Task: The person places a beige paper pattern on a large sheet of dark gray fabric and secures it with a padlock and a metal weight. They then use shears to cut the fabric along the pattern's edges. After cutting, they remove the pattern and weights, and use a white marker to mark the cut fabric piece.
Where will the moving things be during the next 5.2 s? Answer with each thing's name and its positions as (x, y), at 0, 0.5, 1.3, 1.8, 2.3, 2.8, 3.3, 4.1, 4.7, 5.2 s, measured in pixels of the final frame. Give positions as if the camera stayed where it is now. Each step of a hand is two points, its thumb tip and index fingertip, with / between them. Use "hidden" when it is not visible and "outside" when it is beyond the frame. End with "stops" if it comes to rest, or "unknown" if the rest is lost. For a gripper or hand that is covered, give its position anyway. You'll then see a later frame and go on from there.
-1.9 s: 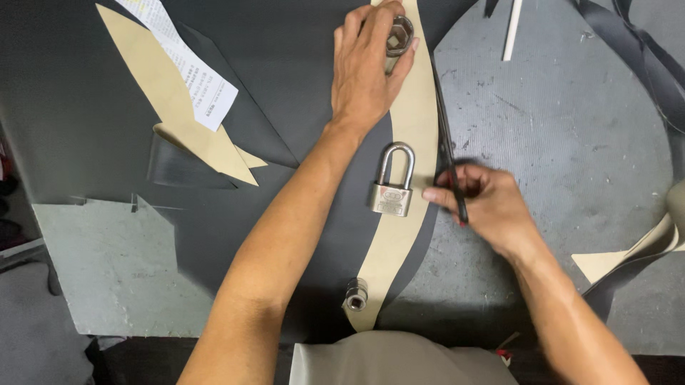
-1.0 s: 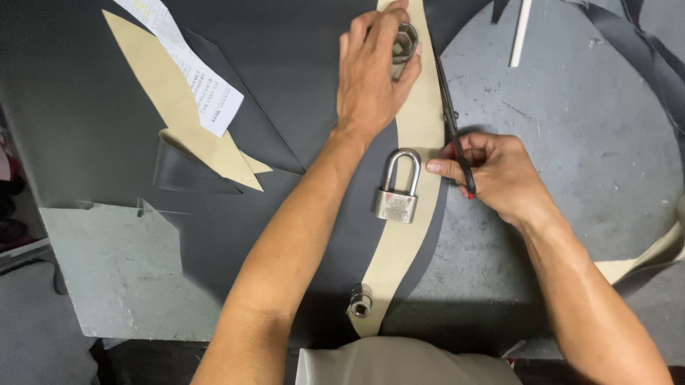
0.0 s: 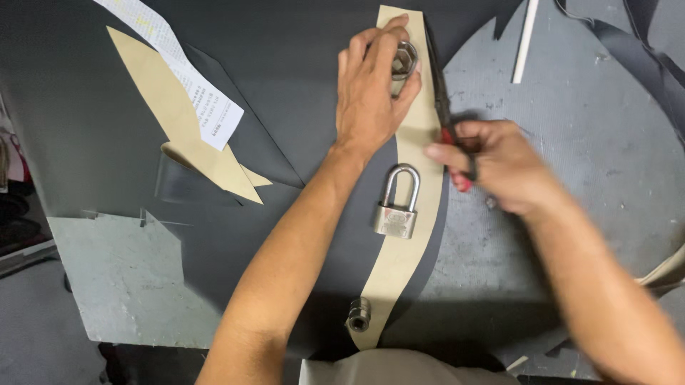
shears with red and black handles: (443, 109) (523, 41) (496, 35) (481, 32) (484, 291) (526, 293) (448, 338) (337, 354) (306, 380) (257, 348)
silver padlock: (397, 207) (397, 207) (397, 207) (397, 207) (397, 207) (397, 207) (364, 225) (381, 146) stops
large metal socket: (401, 61) (406, 64) (403, 69) (401, 68) (410, 43) (371, 31) (370, 50) (370, 50) hidden hidden
small metal socket: (359, 314) (359, 314) (359, 314) (359, 314) (359, 314) (359, 314) (359, 314) (292, 318) (305, 276) (304, 273)
thin gray and beige fabric strip: (440, 219) (440, 219) (440, 219) (440, 219) (440, 219) (564, 162) (440, 210) stops
left hand: (417, 72)/(406, 39) (421, 65)/(406, 28) (420, 66)/(404, 31) (417, 67)/(401, 31) (418, 64)/(415, 17) (384, 71)/(361, 20) (353, 270)/(373, 249) (288, 318)/(318, 309) (300, 279)/(318, 272) (309, 287)/(315, 262)
right hand: (434, 155)/(437, 154) (549, 94)/(544, 69) (527, 89)/(525, 63) (505, 84)/(506, 58) (504, 340)/(496, 311) (500, 334)/(501, 312) (426, 379)/(434, 359) outside/(329, 375) outside (231, 370)/(242, 350)

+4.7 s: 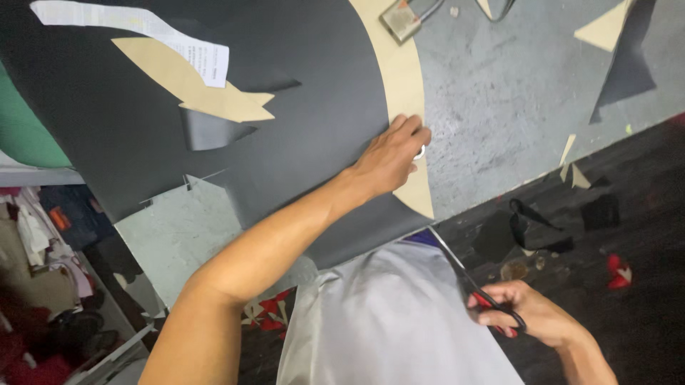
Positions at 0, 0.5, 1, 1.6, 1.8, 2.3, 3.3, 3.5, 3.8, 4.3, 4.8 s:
shears with red and black handles: (471, 282) (408, 267) (401, 286) (402, 281) (405, 275) (403, 193) (407, 181) (406, 176) (405, 166) (409, 160) (407, 146)
left hand: (412, 169)/(426, 145) (424, 170)/(418, 143) (406, 167)/(415, 144) (409, 167)/(412, 143) (414, 166)/(413, 143) (431, 166)/(415, 141) (444, 172)/(436, 139) (453, 166)/(437, 135) (463, 165)/(441, 134) (483, 154)/(446, 137) (453, 103)/(430, 78)
right hand: (476, 320)/(472, 306) (397, 293)/(394, 280) (380, 282)/(382, 279) (381, 271)/(386, 274) (385, 265)/(389, 267) (396, 250)/(400, 245) (404, 233)/(407, 236) (408, 223)/(409, 217) (407, 217)/(409, 210) (416, 206)/(418, 193) (412, 198)/(416, 200)

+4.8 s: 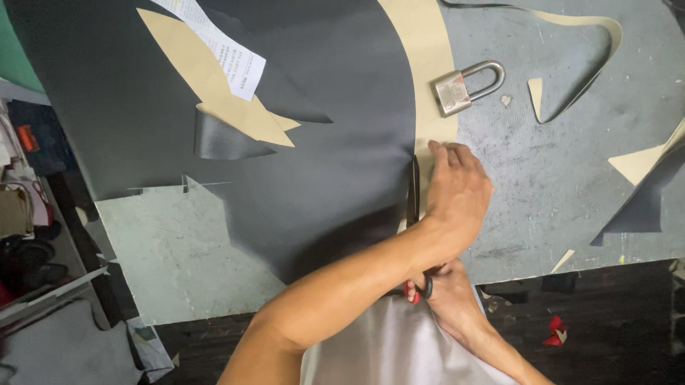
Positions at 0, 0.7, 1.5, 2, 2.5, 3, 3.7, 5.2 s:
shears with red and black handles: (414, 214) (420, 200) (428, 182) (427, 167) (428, 160) (432, 138) (433, 113) (400, 52)
silver padlock: (464, 90) (464, 90) (464, 90) (464, 90) (464, 90) (492, 69) hidden hidden
left hand: (474, 190)/(459, 156) (470, 199)/(463, 169) (495, 185)/(467, 170) (520, 178)/(468, 170) (534, 168)/(483, 160) (503, 77)/(466, 72) (500, 74)/(466, 70) outside
right hand: (405, 271)/(408, 272) (415, 252)/(418, 252) (434, 231)/(436, 218) (438, 214)/(438, 193) (439, 203)/(433, 185) (437, 196)/(440, 187) (451, 157)/(446, 144) (401, 92)/(407, 92)

